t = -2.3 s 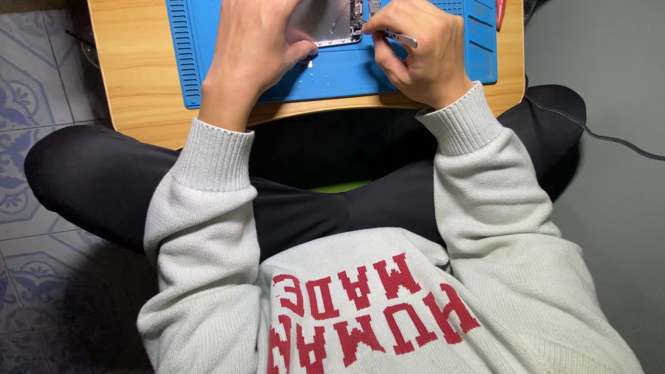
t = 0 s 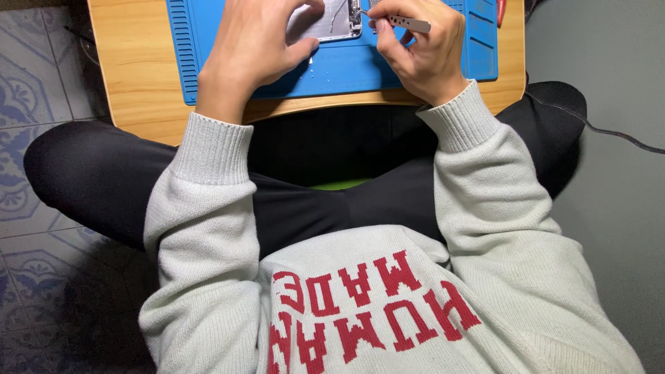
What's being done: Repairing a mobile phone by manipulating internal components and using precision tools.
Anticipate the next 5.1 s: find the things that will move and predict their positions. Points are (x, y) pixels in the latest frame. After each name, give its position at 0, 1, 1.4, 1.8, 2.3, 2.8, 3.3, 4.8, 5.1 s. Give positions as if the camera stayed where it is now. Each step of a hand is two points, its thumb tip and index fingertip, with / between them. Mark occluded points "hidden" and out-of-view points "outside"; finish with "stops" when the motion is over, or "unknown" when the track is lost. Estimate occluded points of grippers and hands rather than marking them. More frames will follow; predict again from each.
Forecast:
silver metal tweezers: (401, 22) (403, 24) (406, 19) (405, 11) outside outside (429, 3) (414, 33) (409, 34)
left hand: (312, 39)/(309, 12) (344, 25)/(337, 29) (340, 19)/(337, 25) (343, 10)/(345, 8) (351, 17)/(346, 22) (348, 15)/(350, 16) (351, 17)/(348, 13) (349, 16)/(339, 12) (351, 16)/(340, 15)
right hand: (377, 16)/(372, 15) (372, 17)/(365, 20) (378, 11)/(367, 14) outside/(395, 7) (386, 2)/(373, 9) outside outside (380, 23)/(373, 20) (373, 23)/(369, 18)

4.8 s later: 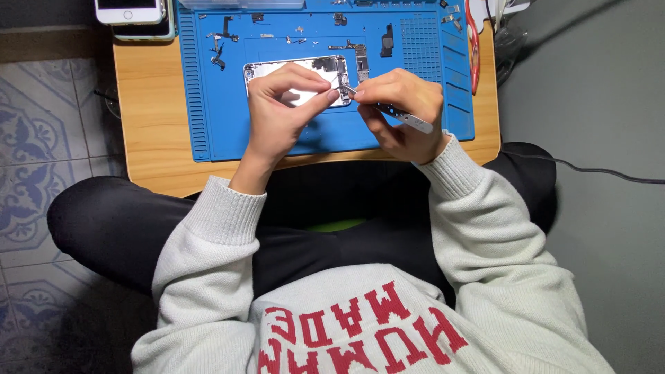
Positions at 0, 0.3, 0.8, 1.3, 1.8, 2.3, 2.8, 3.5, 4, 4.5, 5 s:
silver metal tweezers: (393, 111) (388, 111) (388, 114) (386, 110) (398, 69) (392, 64) (383, 68) (381, 69) (382, 70) (384, 69) (399, 60)
left hand: (338, 92)/(329, 89) (339, 92)/(330, 91) (339, 93)/(333, 92) (340, 92)/(335, 87) (340, 101)/(328, 58) (344, 106)/(338, 73) (341, 109)/(342, 70) (343, 105)/(344, 71) (343, 106)/(344, 72) (343, 108)/(338, 80) (344, 107)/(340, 82)
right hand: (363, 102)/(357, 100) (357, 102)/(353, 98) (355, 103)/(352, 103) (353, 100)/(352, 99) (372, 65)/(370, 63) (371, 61)/(368, 68) (363, 66)/(363, 70) (361, 67)/(362, 71) (362, 68)/(363, 72) (364, 66)/(366, 71) (382, 51)/(380, 45)

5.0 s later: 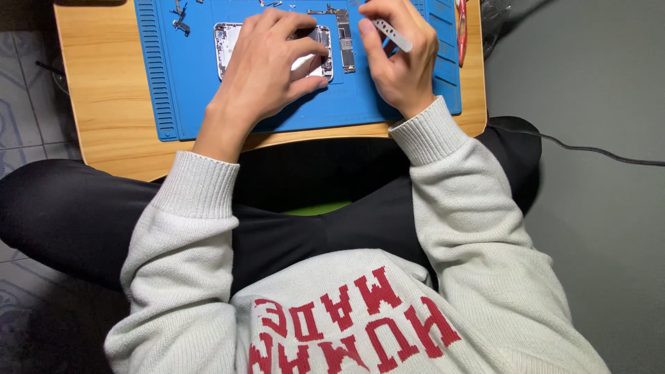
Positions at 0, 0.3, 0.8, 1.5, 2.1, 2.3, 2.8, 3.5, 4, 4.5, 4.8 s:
silver metal tweezers: (384, 28) (437, 15) (429, 11) (416, 7) (416, 7) (416, 7) (416, 7) hidden hidden hidden hidden
blue precision screwdriver: hidden hidden hidden hidden hidden outside (356, 26) (371, 18) (374, 19) (352, 53) (369, 23)
left hand: (326, 83)/(322, 55) (326, 82)/(323, 57) (324, 82)/(322, 56) (328, 87)/(322, 66) (332, 91)/(332, 66) (329, 85)/(331, 66) (329, 82)/(333, 62) (328, 53)/(326, 55) (322, 47)/(320, 55) (322, 51)/(323, 58) (326, 55)/(324, 60)
right hand: (366, 19)/(364, 12) outside/(443, 24) outside/(429, 16) unknown

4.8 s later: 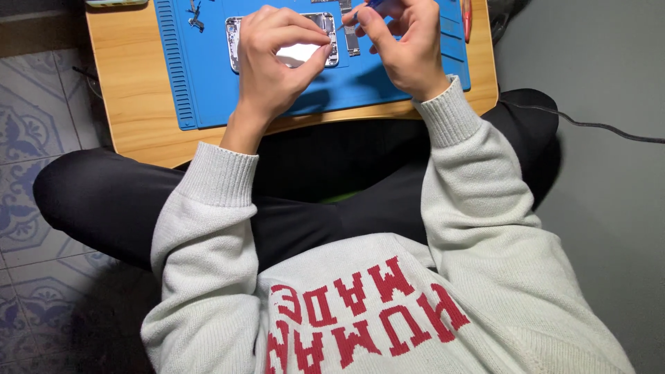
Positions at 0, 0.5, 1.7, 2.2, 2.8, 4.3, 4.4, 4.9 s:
blue precision screwdriver: (372, 4) (367, 5) (368, 15) (369, 15) (376, 15) (375, 19) stops
right hand: (360, 8)/(355, 14) (355, 9)/(353, 0) (352, 23)/(359, 16) (354, 21)/(359, 15) (361, 22)/(369, 14) (358, 25)/(364, 20) (358, 27)/(364, 21) (358, 30)/(360, 26)

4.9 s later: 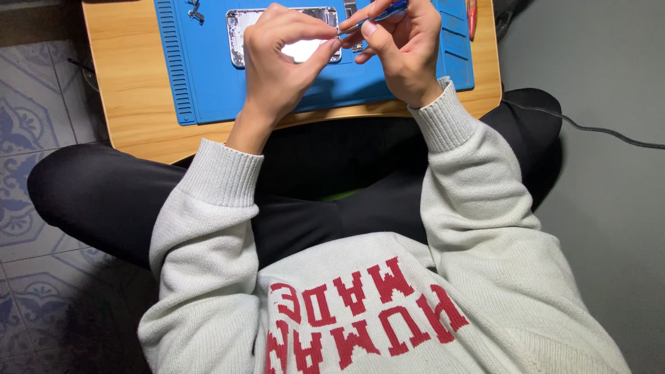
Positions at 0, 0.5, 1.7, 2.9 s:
blue precision screwdriver: (382, 15) (382, 15) (377, 1) (351, 5)
left hand: (340, 36)/(336, 37) (338, 35)/(336, 40) (337, 54)/(327, 36) (339, 48)/(330, 28)
right hand: (364, 23)/(365, 19) (363, 24)/(365, 20) (360, 4)/(373, 7) (340, 3)/(354, 8)

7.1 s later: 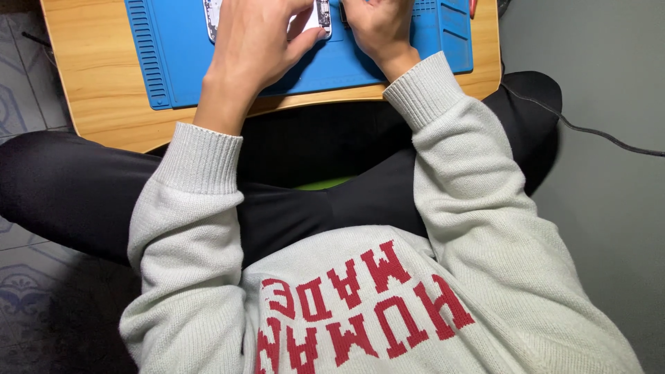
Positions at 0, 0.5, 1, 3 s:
left hand: (323, 29)/(298, 21) (330, 36)/(308, 17) (330, 35)/(312, 1) (325, 41)/(320, 5)

